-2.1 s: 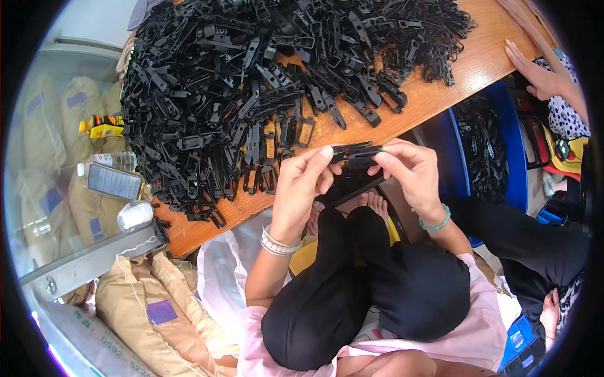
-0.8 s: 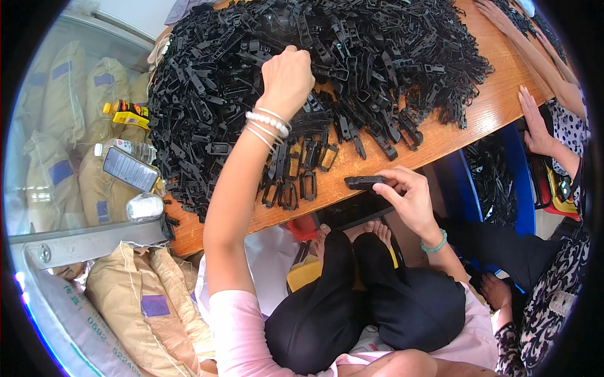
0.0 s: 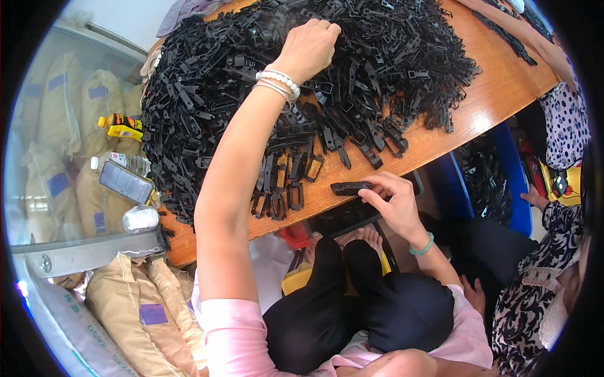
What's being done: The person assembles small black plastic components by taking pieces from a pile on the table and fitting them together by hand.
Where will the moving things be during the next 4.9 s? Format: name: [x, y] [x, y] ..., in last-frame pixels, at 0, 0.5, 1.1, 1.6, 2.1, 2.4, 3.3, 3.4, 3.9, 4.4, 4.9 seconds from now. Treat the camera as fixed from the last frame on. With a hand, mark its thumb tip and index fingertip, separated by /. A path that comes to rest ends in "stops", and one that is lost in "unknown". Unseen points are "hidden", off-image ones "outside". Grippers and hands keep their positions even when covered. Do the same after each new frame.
black plastic clip assembly: [351, 188] [351, 187] [356, 211] [362, 202] hidden hidden hidden hidden hidden hidden hidden
black plastic clip lever: hidden hidden [349, 178] [359, 187] hidden hidden hidden hidden hidden hidden hidden
black plastic rectangular frame: [313, 168] [313, 168] [313, 168] [313, 168] [313, 168] [317, 160] [356, 172] [367, 169] [382, 180] [393, 160] [395, 159]
small black plastic insert: hidden hidden hidden hidden hidden hidden [393, 145] [387, 157] [381, 174] hidden hidden
left hand: [331, 44]/[334, 30] [319, 63]/[305, 43] [361, 178]/[360, 176] [357, 214]/[358, 179] [352, 214]/[351, 196] [321, 170]/[316, 165] [364, 169]/[358, 150] [369, 176]/[367, 154] [368, 177]/[369, 168] [369, 136]/[371, 122] [357, 151]/[355, 140]
right hand: [361, 192]/[364, 182] [363, 192]/[363, 182] [372, 209]/[370, 193] [373, 207]/[373, 191] [379, 216]/[375, 206] [392, 183]/[392, 177] [392, 156]/[398, 151] [391, 167]/[394, 159] [380, 191]/[380, 178] [401, 169]/[399, 163] [402, 166]/[404, 160]

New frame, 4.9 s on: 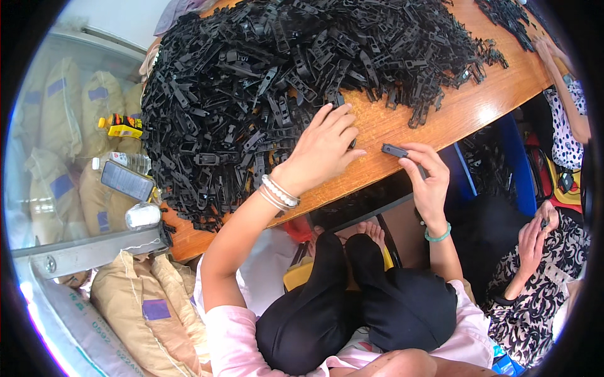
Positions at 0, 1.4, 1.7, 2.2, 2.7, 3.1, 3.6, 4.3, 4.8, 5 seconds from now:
black plastic rectangular frame: [395, 151] [356, 178] [350, 185] [343, 198] [318, 222] [307, 206] [315, 192] [330, 195] [340, 210] hidden
black plastic clip lever: hidden [331, 176] [343, 185] [346, 194] [321, 219] [309, 203] [317, 190] [335, 193] [346, 209] hidden
black plastic clip lever: hidden hidden hidden hidden hidden hidden [247, 150] [326, 175] [342, 201] hidden
left hand: [356, 143]/[354, 131] [328, 186]/[327, 173] [345, 193]/[348, 181] [356, 202]/[350, 202] [246, 166]/[239, 166] [240, 164]/[236, 168] [241, 159]/[239, 160] [318, 192]/[321, 174] [344, 222]/[339, 197] [296, 203]/[293, 195]
right hand: [404, 159]/[405, 152] [376, 175]/[371, 173] [367, 182]/[364, 184] [363, 200]/[359, 184] [338, 218]/[333, 207] [324, 207]/[322, 193] [332, 195]/[331, 181] [344, 200]/[342, 183] [360, 207]/[353, 188] [366, 221]/[359, 207]

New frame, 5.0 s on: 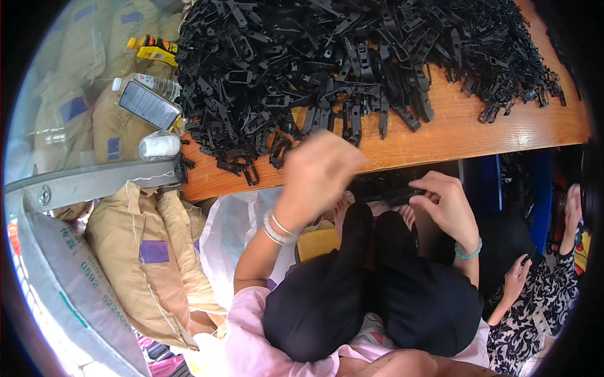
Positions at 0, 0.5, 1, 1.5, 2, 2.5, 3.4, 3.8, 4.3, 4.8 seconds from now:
black plastic rectangular frame: hidden hidden [410, 147] [416, 161] [424, 141] [428, 137] [424, 134] [423, 133] [414, 150] [420, 135]
small black plastic insert: hidden hidden [435, 140] [417, 155] hidden hidden hidden hidden hidden hidden
black plastic clip lever: hidden hidden hidden hidden hidden hidden hidden [404, 125] [407, 146] [416, 134]
left hand: [353, 161]/[352, 151] [300, 101]/[291, 97] [405, 159]/[406, 128] [397, 160]/[400, 136] [345, 85]/[348, 69] [321, 67]/[329, 54] [356, 76]/[357, 67] [398, 112]/[406, 120] [422, 157]/[415, 154] [318, 23]/[322, 20]
right hand: [412, 201]/[409, 183] [475, 129]/[480, 128] [446, 158]/[449, 145] [426, 175]/[428, 163] [432, 155]/[432, 148] [434, 153]/[435, 144] unknown

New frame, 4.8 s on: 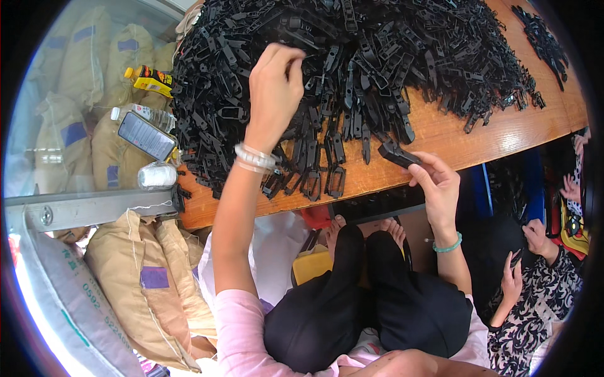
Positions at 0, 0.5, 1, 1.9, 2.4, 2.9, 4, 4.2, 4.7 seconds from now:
black plastic rectangular frame: [400, 156] [403, 156] [392, 184] hidden hidden hidden hidden hidden hidden
black plastic clip lever: [396, 156] [400, 155] [390, 184] hidden hidden hidden hidden hidden hidden
black plastic clip lever: hidden [327, 104] [392, 161] hidden hidden hidden hidden hidden hidden
black plastic rectangular frame: hidden hidden hidden hidden hidden [373, 159] [421, 169] [390, 171] [401, 137]
left hand: [300, 59]/[304, 55] [332, 91]/[338, 79] [389, 166]/[392, 158] [332, 177]/[333, 167] [260, 116]/[263, 106] [372, 154]/[385, 142] [332, 143]/[334, 139] [280, 116]/[283, 108] [295, 115]/[298, 110]
right hand: [410, 166]/[409, 153] [411, 168]/[410, 154] [402, 191]/[401, 174] [407, 207]/[403, 193] [420, 177]/[419, 172] [471, 130]/[478, 128] [428, 175]/[428, 172] [401, 174]/[400, 173] [410, 137]/[403, 139]

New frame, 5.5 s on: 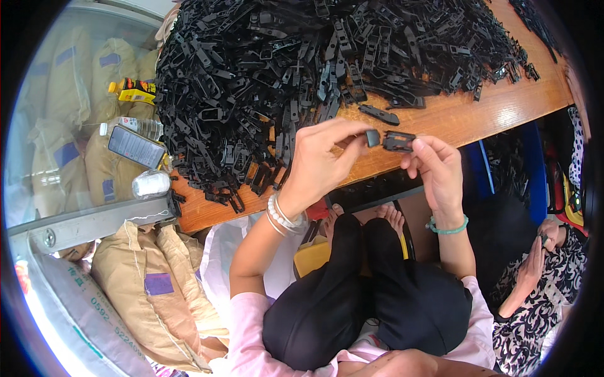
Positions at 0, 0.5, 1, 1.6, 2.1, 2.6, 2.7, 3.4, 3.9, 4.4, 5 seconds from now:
black plastic rectangular frame: [399, 141] [391, 149] [375, 164] [372, 160] [377, 161] [377, 185] [376, 185] hidden hidden hidden hidden
black plastic clip lever: [372, 138] [377, 150] [368, 162] [367, 159] [374, 161] [377, 186] [376, 186] hidden hidden hidden hidden
black plastic clip lever: hidden hidden hidden [281, 95] [375, 141] [373, 178] [373, 179] hidden hidden hidden hidden
black plastic rectangular frame: hidden hidden hidden hidden hidden hidden hidden [293, 83] [364, 149] [401, 169] [401, 165]
left hand: [350, 137]/[367, 124] [370, 158]/[379, 143] [384, 170]/[378, 170] [281, 96]/[276, 85] [359, 144]/[364, 131] [376, 198]/[374, 170] [369, 195]/[369, 173] [296, 84]/[295, 85] [370, 153]/[364, 127] [401, 179]/[400, 159] [400, 167]/[396, 149]
right hand: [417, 140]/[407, 142] [404, 153]/[398, 155] [387, 173]/[387, 157] [385, 166]/[382, 153] [389, 167]/[389, 147] [395, 183]/[391, 162] [397, 185]/[392, 168] [398, 170]/[394, 166] [459, 97]/[463, 87] [452, 117]/[455, 108] [488, 99]/[487, 93]

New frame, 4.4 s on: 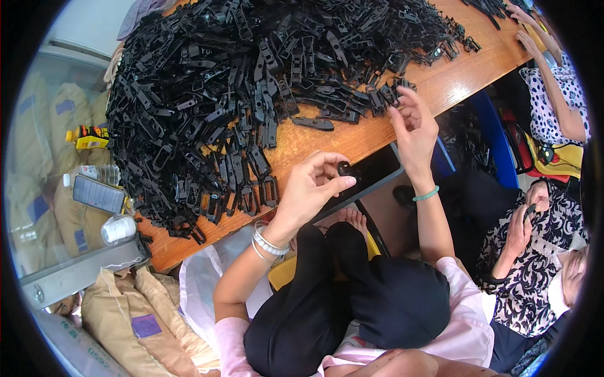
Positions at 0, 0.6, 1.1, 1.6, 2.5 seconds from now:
black plastic rectangular frame: [347, 172] [346, 168] [342, 166] [357, 146] [328, 173]
small black plastic insert: hidden [414, 77] [346, 161] hidden hidden
black plastic clip lever: [312, 123] [312, 123] [312, 123] [321, 125] [320, 172]
left hand: [349, 182]/[346, 163] [345, 171]/[339, 154] [344, 177]/[336, 150] [316, 133]/[317, 118] [337, 179]/[336, 173]
right hand: [392, 109]/[393, 100] [428, 83]/[426, 77] [359, 173]/[354, 164] [369, 155]/[365, 146] [344, 180]/[345, 165]

